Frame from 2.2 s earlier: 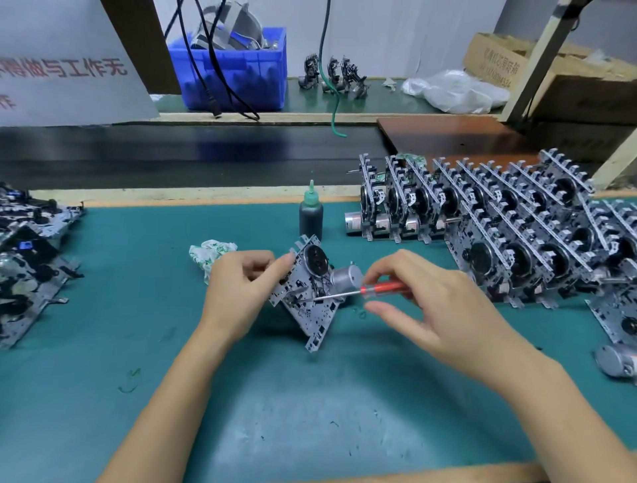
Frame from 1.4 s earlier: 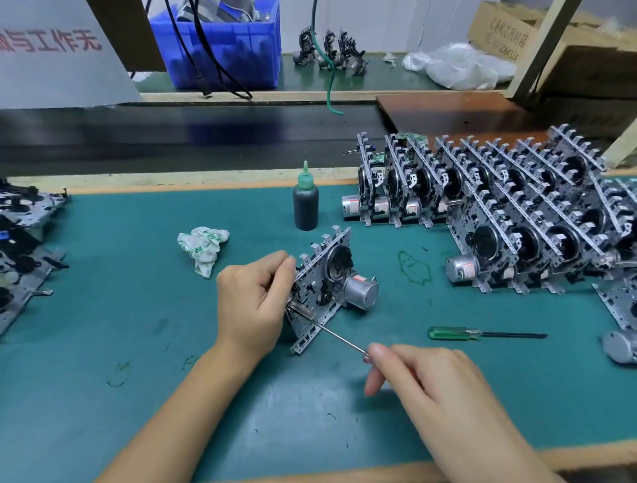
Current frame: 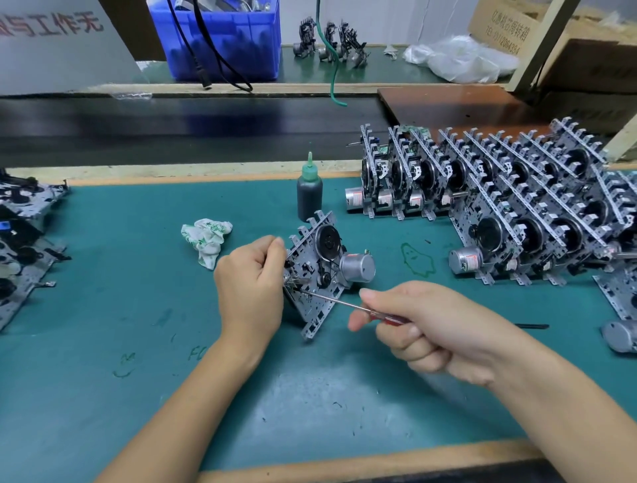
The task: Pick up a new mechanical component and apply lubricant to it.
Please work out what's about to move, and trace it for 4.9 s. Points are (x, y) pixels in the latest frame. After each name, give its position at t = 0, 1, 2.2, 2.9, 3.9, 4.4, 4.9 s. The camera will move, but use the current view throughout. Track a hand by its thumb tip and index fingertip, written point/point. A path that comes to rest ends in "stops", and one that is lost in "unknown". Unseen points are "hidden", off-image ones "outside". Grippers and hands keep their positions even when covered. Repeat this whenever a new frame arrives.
metal cassette mechanism with motor: (320, 273) (344, 277) (343, 280) (345, 279) (374, 286) (381, 285) (381, 284)
red-handled screwdriver: (365, 311) (387, 261) (383, 270) (385, 268) (421, 231) (439, 256) (426, 267)
left hand: (278, 241)/(262, 271) (323, 275)/(321, 264) (316, 272)/(318, 267) (309, 273)/(314, 265) (353, 313)/(346, 304) (362, 317)/(365, 304) (359, 316)/(362, 303)
right hand: (356, 290)/(350, 326) (370, 268)/(391, 253) (365, 279)/(374, 257) (367, 279)/(372, 253) (416, 240)/(422, 233) (476, 216)/(442, 246) (447, 227)/(420, 255)

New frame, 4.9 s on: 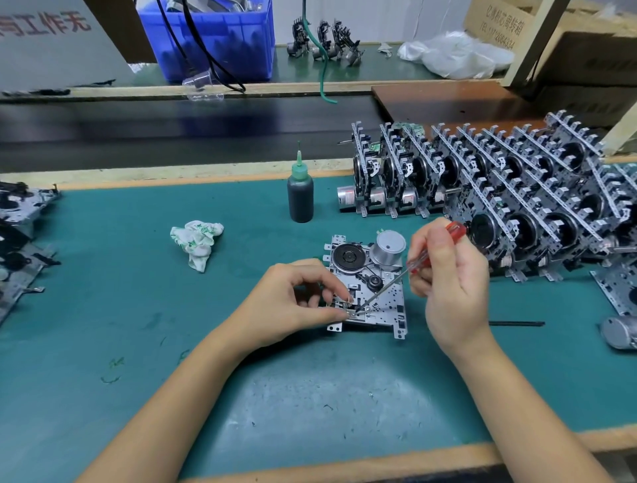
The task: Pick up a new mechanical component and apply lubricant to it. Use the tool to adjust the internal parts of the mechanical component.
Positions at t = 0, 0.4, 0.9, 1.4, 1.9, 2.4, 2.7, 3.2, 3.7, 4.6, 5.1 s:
metal cassette mechanism with motor: (368, 284) (368, 285) (367, 292) (368, 303) (361, 299) (359, 290) (356, 286) (361, 297) (361, 297) (361, 297) (365, 285)
red-handled screwdriver: (414, 265) (406, 270) (385, 264) (376, 260) (370, 286) (372, 276) (374, 292) (367, 289) (374, 271) (379, 291) (384, 290)
left hand: (350, 317)/(352, 304) (349, 317)/(353, 303) (373, 296)/(381, 283) (364, 288)/(360, 280) (362, 288)/(307, 328) (361, 289)/(309, 333) (361, 292)/(311, 336) (362, 275)/(351, 258) (373, 290)/(372, 284) (372, 282)/(361, 269) (346, 283)/(321, 316)
right hand: (435, 224)/(408, 253) (418, 230)/(400, 258) (372, 241)/(366, 268) (352, 189)/(367, 266) (360, 192)/(379, 257) (380, 193)/(376, 214) (432, 194)/(418, 204) (409, 192)/(395, 203) (370, 201)/(350, 235) (409, 271)/(425, 278) unknown

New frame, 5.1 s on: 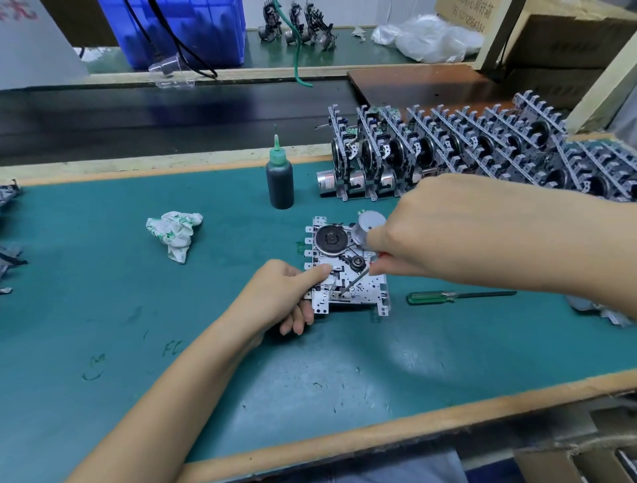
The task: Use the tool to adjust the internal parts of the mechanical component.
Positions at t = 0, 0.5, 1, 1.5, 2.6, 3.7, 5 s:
red-handled screwdriver: (367, 267) (371, 267) (369, 267) (381, 261) (387, 258) (359, 262) (360, 256)
left hand: (330, 265)/(307, 298) (330, 263)/(304, 302) (330, 263)/(302, 312) (330, 264)/(300, 314) (331, 266)/(299, 317) (332, 268)/(296, 325) (333, 266)/(295, 325)

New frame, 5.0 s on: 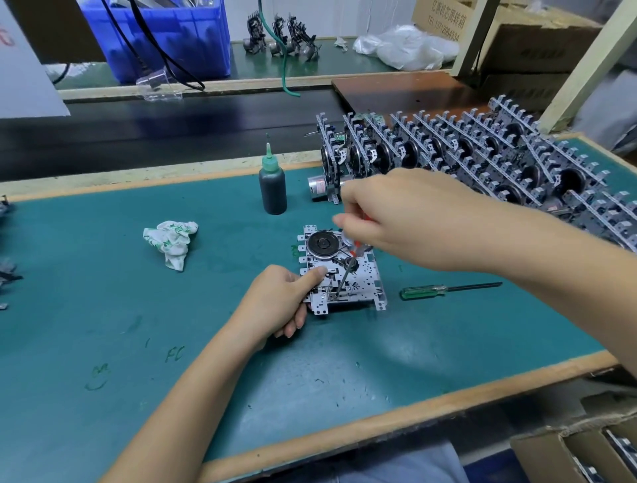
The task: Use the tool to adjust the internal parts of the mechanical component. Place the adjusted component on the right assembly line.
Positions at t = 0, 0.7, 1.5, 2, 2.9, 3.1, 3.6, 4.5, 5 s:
red-handled screwdriver: (354, 254) (352, 253) (354, 249) (360, 244) (376, 242) (375, 243) (421, 240) (404, 251) (401, 254)
left hand: (328, 267)/(294, 325) (327, 267)/(293, 325) (328, 268)/(294, 326) (326, 267)/(293, 325) (326, 267)/(295, 323) (326, 266)/(295, 323) (345, 281)/(304, 310) (347, 280)/(308, 313) (345, 277)/(305, 315)
right hand: (330, 213)/(362, 226) (322, 211)/(339, 225) (343, 237)/(345, 226) (342, 202)/(402, 235) (373, 194)/(378, 228) (372, 197)/(379, 230) (450, 201)/(436, 227) (432, 206)/(417, 237) (429, 205)/(407, 236)

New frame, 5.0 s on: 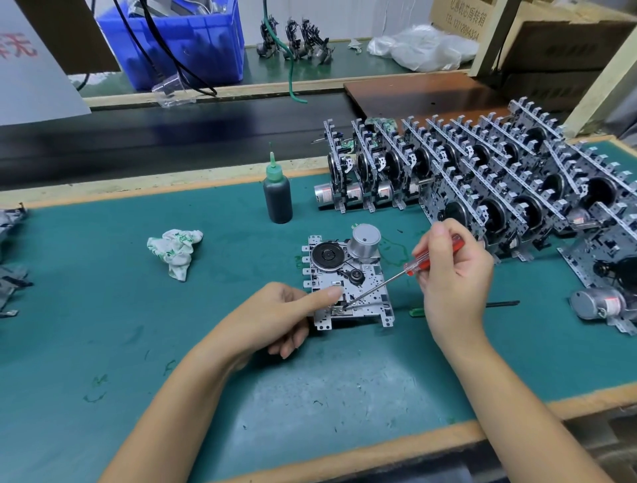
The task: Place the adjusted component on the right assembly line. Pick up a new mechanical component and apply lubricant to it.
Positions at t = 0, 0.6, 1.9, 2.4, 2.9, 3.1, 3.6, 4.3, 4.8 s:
metal cassette mechanism with motor: (347, 280) (348, 280) (348, 279) (291, 310) (283, 296) (241, 280) (238, 189) (230, 198) (230, 198)
red-handled screwdriver: (406, 271) (409, 266) (407, 265) (384, 232) (338, 248) (323, 255) (308, 260) (216, 261) (236, 257)
crumpled green-stained white tissue: (175, 251) (175, 251) (175, 251) (175, 251) (175, 251) (175, 251) (163, 213) (161, 225) (161, 225)
left hand: (346, 294)/(305, 332) (347, 294)/(302, 337) (350, 298)/(315, 327) (259, 276)/(227, 316) (300, 315)/(259, 262) (256, 300)/(218, 272) (266, 200)/(214, 192) (32, 279)/(10, 248) outside
right hand: (437, 220)/(413, 252) (436, 218)/(420, 251) (431, 216)/(420, 251) (407, 221)/(398, 231) (340, 258)/(333, 249) (323, 251)/(320, 244) (313, 270)/(314, 263) (226, 264)/(216, 256) outside

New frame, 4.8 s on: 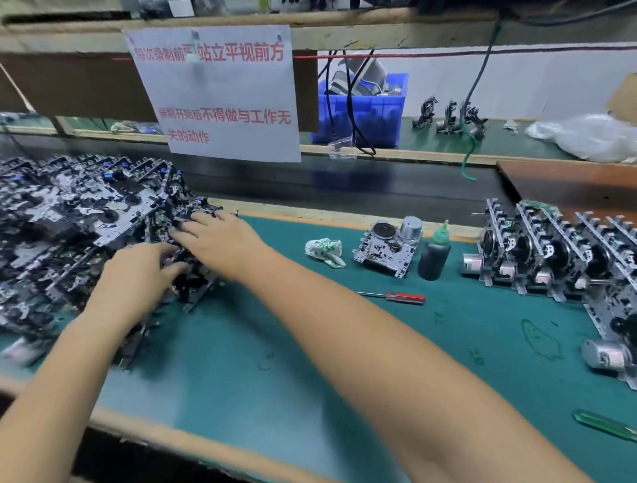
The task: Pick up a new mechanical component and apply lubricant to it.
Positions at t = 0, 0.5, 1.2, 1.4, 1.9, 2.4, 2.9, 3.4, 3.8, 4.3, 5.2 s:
metal cassette mechanism with motor: (191, 267) (285, 288) (472, 394) (467, 398) (465, 380) (476, 386) (478, 387) (476, 388) (481, 392) (475, 360) (446, 350)
left hand: (184, 262)/(173, 249) (250, 250)/(261, 249) (453, 449)/(457, 331) (446, 450)/(450, 338) (455, 433)/(449, 336) (461, 451)/(454, 339) (466, 449)/(455, 338) (461, 455)/(454, 337) (466, 463)/(458, 335) (465, 385)/(432, 303) (417, 287)/(485, 333)
right hand: (188, 238)/(163, 222) (291, 234)/(274, 232) (513, 433)/(484, 424) (486, 452)/(475, 434) (513, 413)/(497, 408) (563, 393)/(538, 377) (561, 392)/(527, 392) (590, 393)/(559, 380) (499, 476)/(484, 329) (492, 414)/(473, 350) (583, 424)/(591, 396)

